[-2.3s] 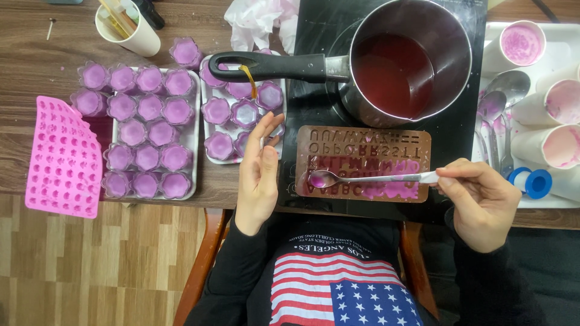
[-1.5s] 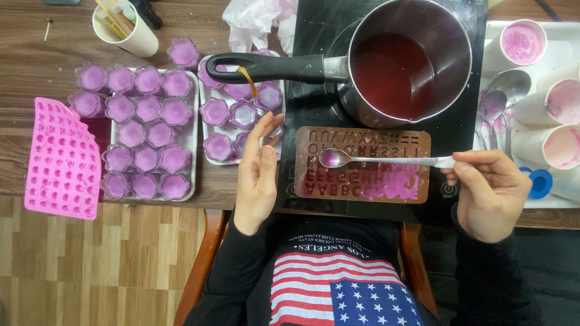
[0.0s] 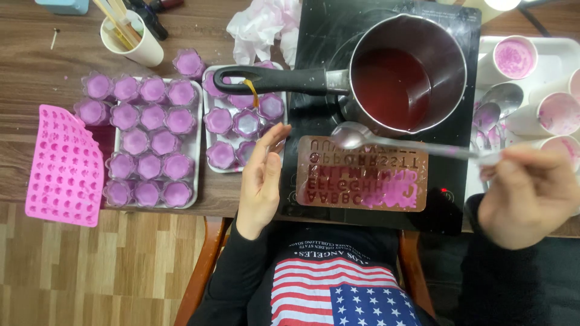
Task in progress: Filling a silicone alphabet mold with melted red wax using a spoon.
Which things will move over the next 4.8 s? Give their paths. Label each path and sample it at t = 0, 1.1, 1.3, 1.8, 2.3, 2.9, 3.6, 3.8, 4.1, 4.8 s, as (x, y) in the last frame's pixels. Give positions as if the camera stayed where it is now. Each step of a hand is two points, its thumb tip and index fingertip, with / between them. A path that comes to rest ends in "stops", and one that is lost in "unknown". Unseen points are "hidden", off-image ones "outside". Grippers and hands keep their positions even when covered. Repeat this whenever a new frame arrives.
long-handled metal spoon: (417, 147) (420, 102) (422, 101) (427, 121) (383, 162) (375, 161) (394, 162) (394, 163) (390, 165) (399, 167)
left hand: (276, 153)/(280, 124) (286, 154)/(281, 116) stops
right hand: (509, 159)/(512, 156) (502, 119)/(499, 116) (503, 123)/(503, 118) (519, 141)/(517, 142) (457, 167)/(454, 163) (443, 167)/(444, 160) (463, 168)/(463, 166) (463, 170)/(463, 167) (459, 172)/(460, 169) (476, 176)/(483, 169)

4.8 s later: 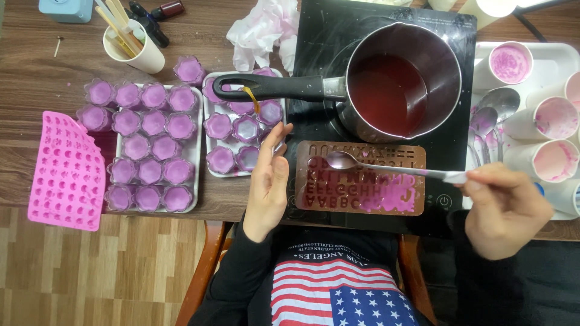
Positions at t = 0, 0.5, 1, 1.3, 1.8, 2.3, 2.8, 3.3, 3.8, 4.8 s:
long-handled metal spoon: (397, 169) (456, 102) (439, 87) (420, 102) (413, 105) (429, 97) (441, 126) (401, 171) (398, 169) (411, 172)
right hand: (473, 177)/(480, 171) (537, 135)/(537, 132) (497, 119)/(497, 117) (478, 112)/(480, 108) (488, 118)/(486, 116) (511, 119)/(509, 120) (534, 147)/(530, 148) (477, 179)/(475, 177) (469, 178)/(468, 176) (484, 182)/(486, 183)

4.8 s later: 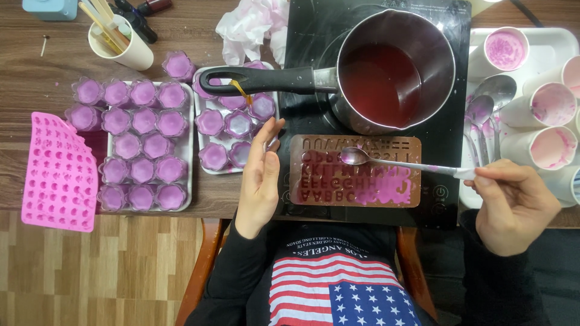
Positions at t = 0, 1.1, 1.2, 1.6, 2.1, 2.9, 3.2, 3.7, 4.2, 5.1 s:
long-handled metal spoon: (407, 165) (464, 140) (472, 105) (414, 98) (412, 92) (428, 134) (408, 155) (406, 155) (425, 155) (441, 158)
right hand: (481, 173)/(482, 173) (554, 173)/(546, 164) (562, 145)/(557, 135) (483, 105)/(486, 103) (494, 103)/(491, 103) (518, 140)/(519, 146) (485, 155)/(486, 156) (481, 159)/(484, 162) (504, 158)/(504, 161) (522, 164)/(523, 168)

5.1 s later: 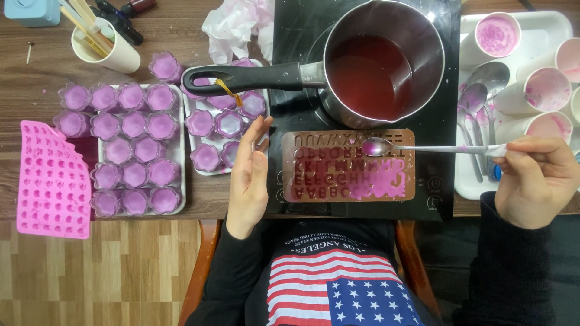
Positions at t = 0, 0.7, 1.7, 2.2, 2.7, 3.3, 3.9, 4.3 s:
long-handled metal spoon: (434, 149) (446, 154) (461, 167) (429, 84) (382, 98) (402, 92) (418, 103) (435, 144)
left hand: (260, 151)/(259, 118) (262, 150)/(261, 118) (260, 150)/(260, 118) (266, 155)/(267, 123) (287, 181)/(270, 126) (316, 204)/(274, 141) (340, 202)/(305, 140) (356, 195)/(323, 138)
right hand: (515, 151)/(515, 155) (530, 161)/(533, 163) (563, 191)/(556, 186) (511, 96)/(516, 97) (450, 99)/(448, 99) (486, 104)/(485, 103) (512, 115)/(508, 117) (526, 156)/(525, 159)

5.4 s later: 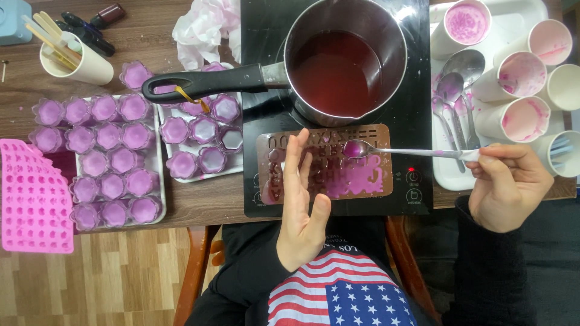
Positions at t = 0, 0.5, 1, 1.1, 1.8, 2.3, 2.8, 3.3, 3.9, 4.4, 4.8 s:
long-handled metal spoon: (411, 152) (423, 152) (428, 152) (429, 152) (443, 152) (437, 166) (410, 122) (380, 74) (366, 87) (384, 90) (422, 108)
left hand: (326, 195)/(292, 138) (326, 194)/(293, 136) (323, 192)/(292, 134) (323, 192)/(291, 134) (317, 194)/(288, 135) (317, 194)/(286, 136) (309, 193)/(281, 137) (307, 195)/(279, 141) (307, 196)/(280, 139) (315, 194)/(289, 137) (325, 194)/(299, 134)
right hand: (488, 156)/(487, 158) (503, 153)/(500, 153) (511, 157)/(512, 161) (513, 157)/(514, 161) (526, 159)/(530, 165) (511, 183)/(516, 185) unknown

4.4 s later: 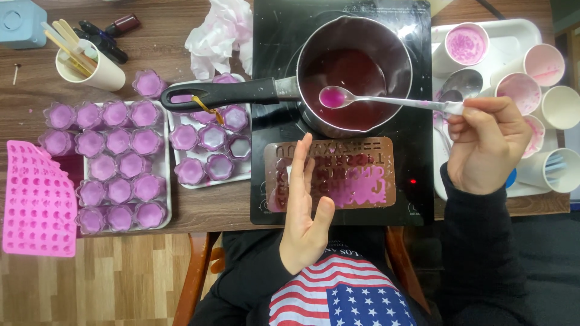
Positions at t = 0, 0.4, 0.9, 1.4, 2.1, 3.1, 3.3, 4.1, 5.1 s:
long-handled metal spoon: (391, 101) (428, 119) (436, 163) (433, 164) (442, 164) (451, 163) (455, 163) (448, 173) (442, 162)
left hand: (329, 198)/(302, 141) (339, 198)/(313, 139) (345, 194)/(318, 139) (341, 195)/(315, 139) (344, 196)/(319, 140) (341, 195)/(314, 140) (339, 196)/(312, 140) stops
right hand: (475, 109)/(472, 110) (518, 134)/(517, 139) (516, 175)/(516, 177) (509, 172)/(506, 175) (521, 174)/(521, 176) (533, 175)/(535, 179) (536, 176)/(537, 180) (530, 186)/(529, 191) (522, 175)/(524, 180)

